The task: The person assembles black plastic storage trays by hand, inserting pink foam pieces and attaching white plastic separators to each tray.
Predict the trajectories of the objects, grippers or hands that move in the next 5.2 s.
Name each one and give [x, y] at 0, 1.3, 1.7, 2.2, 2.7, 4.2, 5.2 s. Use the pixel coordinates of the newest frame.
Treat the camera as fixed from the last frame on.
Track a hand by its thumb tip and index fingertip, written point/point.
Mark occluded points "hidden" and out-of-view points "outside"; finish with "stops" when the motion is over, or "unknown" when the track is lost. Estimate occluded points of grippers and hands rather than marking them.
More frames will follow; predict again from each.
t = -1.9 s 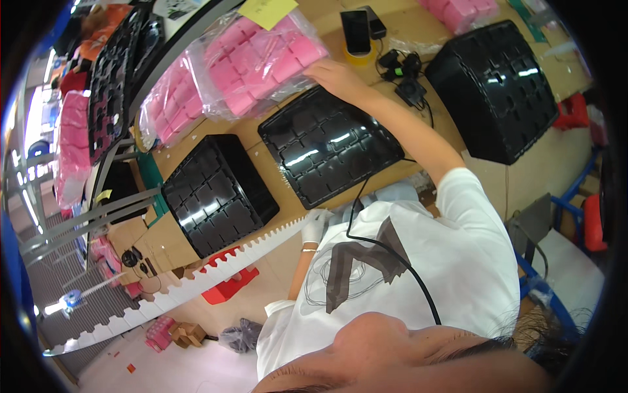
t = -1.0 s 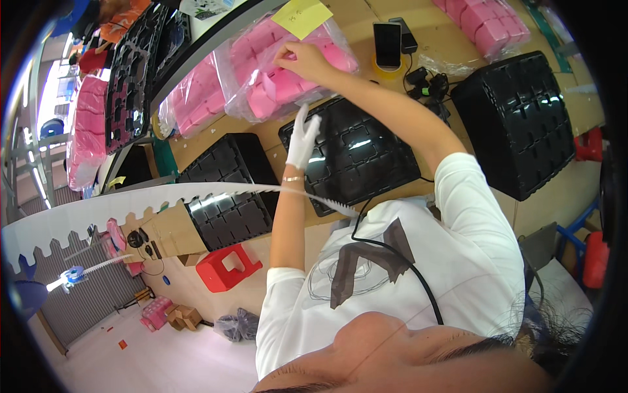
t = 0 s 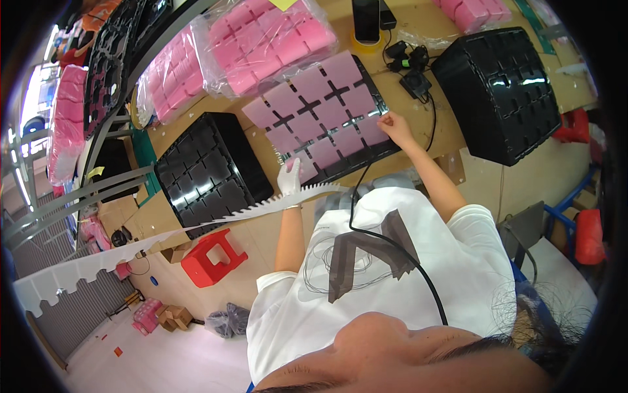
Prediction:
black plastic tray: [331, 125] [331, 125] [331, 125] [331, 125] [331, 125] [205, 211] [196, 183]
pink slotted foam sheet: [317, 115] [328, 121] [330, 119] [330, 117] [330, 117] [209, 207] hidden
long white notched strip: [201, 226] [214, 266] [212, 244] [216, 251] [197, 191] [372, 85] [349, 80]
left hand: [297, 161]/[297, 161] [306, 170]/[289, 168] [304, 127]/[288, 114] [293, 122]/[277, 112] [323, 187]/[312, 171] [207, 265]/[201, 258] [250, 182]/[244, 188]
right hand: [378, 124]/[381, 123] [384, 128]/[389, 124] [350, 100]/[346, 85] [346, 90]/[346, 75] [386, 159]/[384, 144] [351, 164]/[350, 201] [339, 143]/[344, 170]

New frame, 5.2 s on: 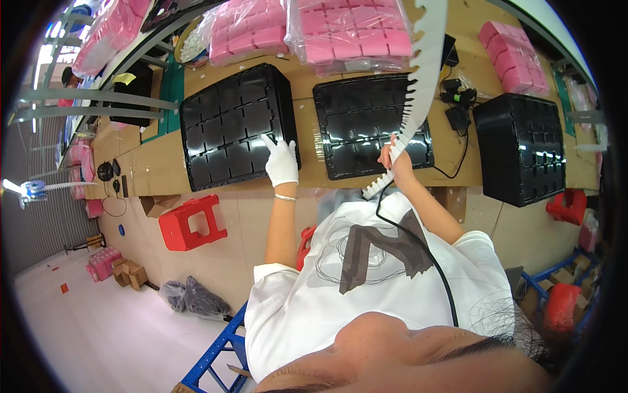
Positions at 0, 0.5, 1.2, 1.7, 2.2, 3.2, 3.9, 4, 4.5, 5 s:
long white notched strip: [422, 88] [402, 83] [328, 92] [335, 99] [339, 101] [404, 96] [428, 163] [427, 162] [433, 159] [428, 137]
left hand: [291, 145]/[281, 150] [364, 165]/[357, 151] [327, 162]/[327, 162] [319, 168]/[320, 170] [320, 170]/[321, 169] [329, 163]/[329, 163] [341, 161]/[342, 163] stops
right hand: [395, 137]/[389, 163] [354, 117]/[353, 135] [346, 163]/[348, 161] [343, 161]/[345, 158] [343, 160]/[346, 157] [334, 125]/[334, 121] [328, 95]/[332, 92] [328, 94]/[332, 91] [331, 101]/[333, 98] [332, 86]/[331, 86]

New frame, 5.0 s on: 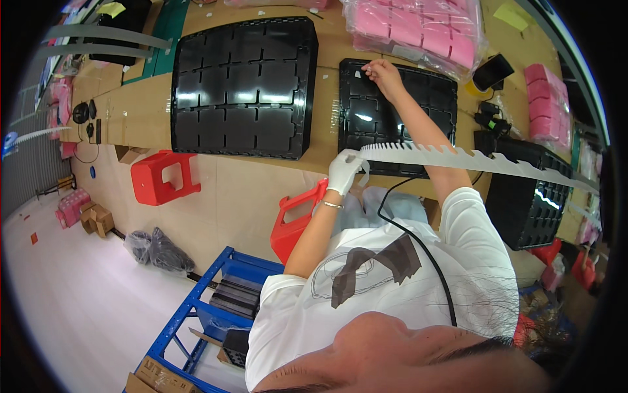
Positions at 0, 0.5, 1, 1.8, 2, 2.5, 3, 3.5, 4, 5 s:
long white notched strip: [461, 160] [464, 166] [461, 181] [456, 164] [457, 154] [421, 72] [267, 39] [251, 139] [247, 153] [310, 119]
left hand: [362, 158]/[361, 157] [365, 161]/[364, 160] [363, 155]/[363, 155] [356, 154]/[355, 155] [356, 153]/[354, 152] [374, 140]/[374, 139] [381, 145]/[383, 135] [382, 145]/[383, 146] [381, 142]/[382, 142] [405, 148]/[404, 149]
right hand: [371, 65]/[368, 64] [361, 78]/[365, 79] [362, 77]/[364, 79] [365, 76]/[368, 76] [360, 86]/[369, 85] [386, 144]/[382, 145] [446, 108]/[446, 107] [440, 85]/[443, 83] [439, 83]/[443, 83] [418, 159]/[421, 158]

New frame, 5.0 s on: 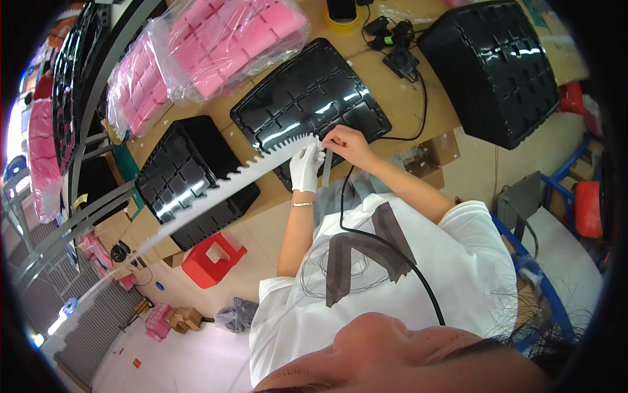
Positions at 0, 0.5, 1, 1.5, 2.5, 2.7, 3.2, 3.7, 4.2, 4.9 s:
pink slotted foam sheet: [235, 37] [235, 37] [235, 37] [235, 37] [235, 37] [235, 37] [232, 34] [242, 55] [280, 104] [308, 107]
long white notched strip: [218, 195] [221, 194] [222, 197] [218, 196] [222, 288] [222, 291] [200, 230] [183, 269] [206, 271] [178, 182]
left hand: [312, 145]/[315, 144] [317, 155]/[318, 154] [316, 160]/[317, 159] [314, 163]/[315, 161] [312, 199]/[310, 201] [314, 199]/[310, 201] [260, 160]/[258, 157] [205, 103]/[224, 76] [268, 152]/[267, 148] [285, 166]/[283, 167]
right hand: [326, 146]/[329, 143] [368, 128]/[369, 125] [368, 120]/[372, 116] [372, 123]/[373, 121] [292, 51]/[284, 44] [263, 48]/[253, 42] [256, 42]/[255, 36] [282, 56]/[277, 49] [341, 97]/[342, 95] [362, 112]/[363, 110]

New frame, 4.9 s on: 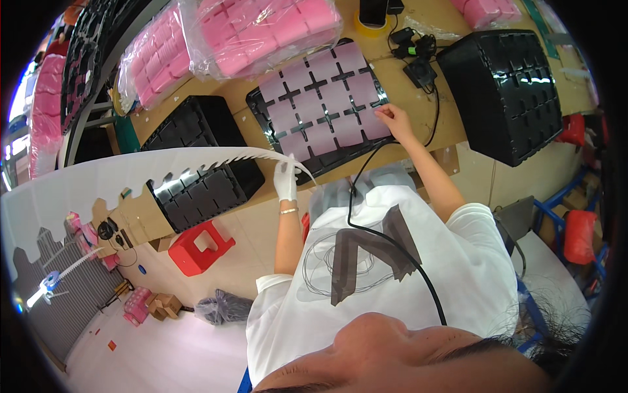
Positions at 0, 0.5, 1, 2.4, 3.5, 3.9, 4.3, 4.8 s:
black plastic tray: [322, 108] [322, 108] [322, 108] [322, 108] [322, 108] [322, 108] [321, 110] [260, 157]
pink slotted foam sheet: [324, 102] [319, 107] [319, 107] [321, 108] [321, 108] [321, 108] [321, 110] [261, 159]
long white notched strip: [182, 160] [187, 214] [198, 260] [252, 247] [179, 190] [169, 191] [164, 171] [210, 93]
left hand: [294, 158]/[291, 159] [299, 166]/[298, 171] [302, 167]/[296, 171] [286, 101]/[265, 93] [301, 173]/[288, 165] [299, 174]/[285, 169] [280, 169]/[286, 171] [239, 233]/[223, 230]
right hand: [377, 114]/[378, 113] [379, 121]/[383, 116] [379, 121]/[384, 115] [334, 73]/[335, 53] [363, 128]/[356, 116] [311, 173]/[298, 165] [305, 173]/[300, 167] [395, 63]/[392, 59]

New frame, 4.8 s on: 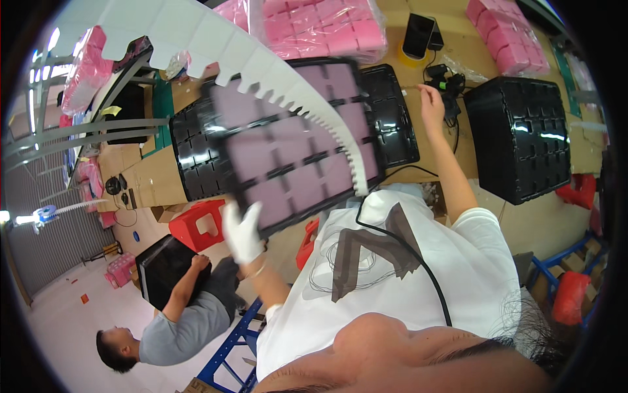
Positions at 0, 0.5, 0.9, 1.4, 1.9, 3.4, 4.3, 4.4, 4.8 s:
black plastic tray: [292, 142] [200, 142] [211, 147] stops
long white notched strip: [275, 77] [275, 77] [275, 77] [285, 90] [258, 103] [328, 121] [369, 135] [366, 136] [368, 126]
left hand: [256, 206]/[240, 202] [221, 207]/[208, 192] [260, 161]/[251, 156] [348, 172]/[341, 162] [333, 174]/[333, 174] [314, 177]/[317, 178] [308, 164]/[310, 162] [308, 163]/[310, 161] [318, 163]/[317, 163]
right hand: [423, 91]/[421, 87] [412, 111]/[408, 106] [414, 126]/[410, 123] [358, 143]/[354, 141] [341, 185]/[343, 181] [326, 176]/[327, 174] [315, 164]/[319, 161] [314, 160]/[317, 157] [303, 105]/[306, 100]

